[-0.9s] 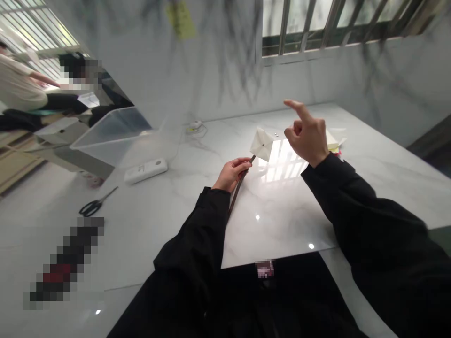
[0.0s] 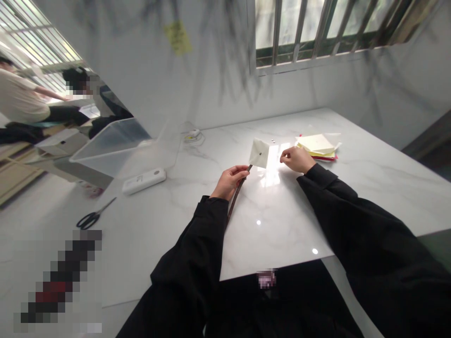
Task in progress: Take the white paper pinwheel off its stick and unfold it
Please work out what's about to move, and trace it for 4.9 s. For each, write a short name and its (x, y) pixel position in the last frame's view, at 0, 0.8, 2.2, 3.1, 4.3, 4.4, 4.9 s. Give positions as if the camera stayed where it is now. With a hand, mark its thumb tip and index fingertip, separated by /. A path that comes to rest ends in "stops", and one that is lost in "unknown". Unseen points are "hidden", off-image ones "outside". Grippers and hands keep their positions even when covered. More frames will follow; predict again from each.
white paper pinwheel: (259, 153) (263, 155) (263, 156) (262, 154) (258, 151) (257, 151) (252, 147)
small metal pin: (260, 154) (263, 156) (264, 156) (264, 155) (258, 151) (258, 151) (252, 147)
right hand: (284, 159)/(281, 161) (284, 160)/(278, 159) (283, 156)/(276, 137) (281, 157)/(276, 139) (270, 184)/(268, 187) (274, 171)/(269, 170) (273, 215)/(264, 219)

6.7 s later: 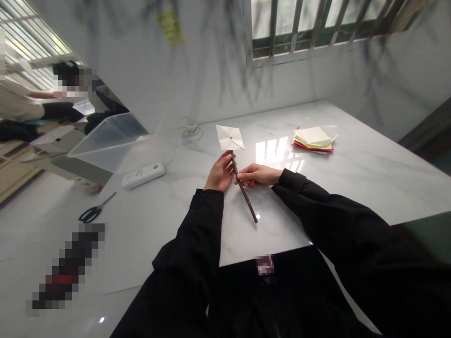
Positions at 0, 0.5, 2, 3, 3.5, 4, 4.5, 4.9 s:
white paper pinwheel: (230, 138) (226, 149) (244, 152) (243, 159) (237, 158) (233, 155) (229, 150) (234, 152)
brown wooden stick: (242, 188) (248, 200) (237, 207) stops
small metal pin: (231, 138) (227, 149) (244, 152) (243, 160) (256, 152) hidden hidden hidden
left hand: (233, 156)/(231, 154) (223, 150)/(224, 146) (228, 152)/(229, 154) (245, 160)/(243, 157) (232, 154)/(232, 156) (224, 153)/(227, 156) (235, 159)/(226, 151) (230, 156)/(229, 152)
right hand: (235, 178)/(237, 185) (240, 192)/(239, 198) (251, 157)/(254, 158) (243, 161)/(245, 161) (255, 152)/(256, 153) unknown

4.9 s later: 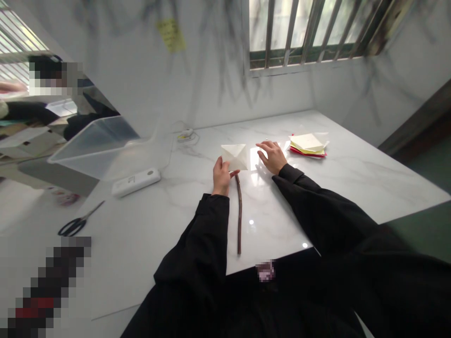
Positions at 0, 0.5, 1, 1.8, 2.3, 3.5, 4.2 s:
white paper pinwheel: (235, 157) (243, 159) (245, 159) (248, 161) (244, 163) (235, 173) (190, 184)
left hand: (230, 161)/(230, 157) (236, 157)/(236, 161) (232, 169)/(225, 165) (234, 164)/(230, 158) unknown
right hand: (260, 151)/(257, 145) (252, 162)/(249, 149) (259, 152)/(261, 153) (257, 152)/(254, 150) (256, 156)/(252, 151) (252, 168)/(247, 161) (252, 159)/(251, 157)

